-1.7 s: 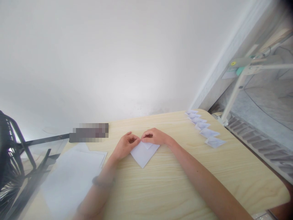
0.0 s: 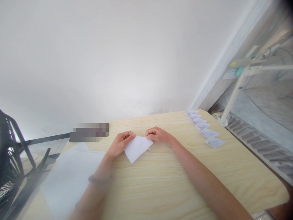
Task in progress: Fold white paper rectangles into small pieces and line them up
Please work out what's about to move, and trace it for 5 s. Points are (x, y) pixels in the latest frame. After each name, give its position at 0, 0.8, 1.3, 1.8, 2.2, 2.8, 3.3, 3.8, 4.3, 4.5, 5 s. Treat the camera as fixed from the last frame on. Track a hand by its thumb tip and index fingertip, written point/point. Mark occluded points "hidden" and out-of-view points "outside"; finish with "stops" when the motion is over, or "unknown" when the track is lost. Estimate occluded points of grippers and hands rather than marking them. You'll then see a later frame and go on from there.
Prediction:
folded white paper: (137, 149) (143, 143) (144, 137) (140, 130) stops
left hand: (136, 135)/(134, 142) (136, 136)/(138, 134) (137, 137)/(139, 134) (136, 136)/(137, 134) (137, 137)/(138, 131) (140, 140)/(141, 133) (140, 140)/(143, 133) stops
right hand: (148, 138)/(149, 141) (146, 131)/(146, 130) (146, 130)/(144, 125) (140, 140)/(139, 135) (142, 136)/(141, 136) (146, 129)/(146, 129) (147, 130)/(146, 128) (145, 130)/(146, 128) (145, 132)/(145, 127) (146, 132)/(145, 126) (154, 129)/(147, 124)

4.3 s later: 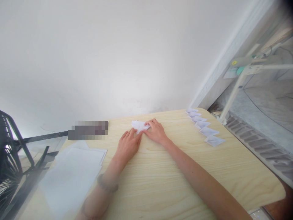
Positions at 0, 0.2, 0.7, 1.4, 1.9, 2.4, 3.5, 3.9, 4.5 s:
right hand: (145, 130)/(145, 125) (146, 130)/(145, 124) (154, 128)/(147, 122) (145, 129)/(144, 129) (144, 132)/(144, 129) (143, 133)/(144, 129) (143, 133)/(144, 129) (143, 133)/(144, 129) (146, 131)/(145, 127)

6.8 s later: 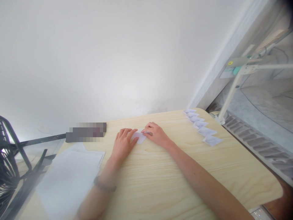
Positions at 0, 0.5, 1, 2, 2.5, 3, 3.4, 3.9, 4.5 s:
left hand: (137, 138)/(137, 130) (137, 138)/(137, 135) (137, 139)/(138, 137) (135, 138)/(133, 131) (136, 134)/(132, 128) (137, 136)/(134, 129) (136, 136)/(136, 130) (138, 139)/(141, 136) (137, 136)/(136, 129)
right hand: (145, 133)/(142, 134) (144, 136)/(144, 138) (143, 137)/(141, 136) (148, 135)/(148, 135) (146, 133)/(151, 136) (144, 134)/(151, 137) (147, 129)/(146, 131) (148, 128)/(147, 130) (147, 129)/(146, 131)

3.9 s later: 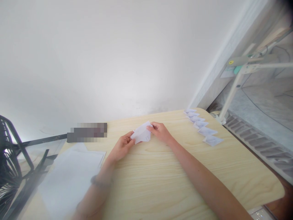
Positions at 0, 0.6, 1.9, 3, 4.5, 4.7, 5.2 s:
left hand: (138, 139)/(141, 136) (137, 136)/(136, 129) (137, 136)/(135, 130) (136, 135)/(136, 133) (134, 136)/(135, 134) stops
right hand: (148, 128)/(147, 130) (147, 130)/(146, 131) (147, 134)/(147, 137) (147, 130)/(147, 133) (146, 132)/(144, 131) stops

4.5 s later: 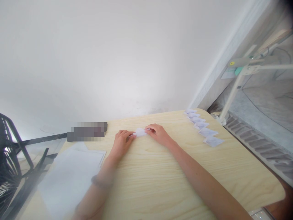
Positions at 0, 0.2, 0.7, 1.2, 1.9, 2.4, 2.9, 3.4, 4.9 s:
right hand: (146, 132)/(145, 131) (147, 132)/(143, 131) (146, 132)/(144, 131) (146, 132)/(144, 130) (143, 136)/(142, 135) (141, 136)/(139, 135) (141, 136)/(138, 137) (147, 131)/(143, 131) (144, 134)/(144, 136)

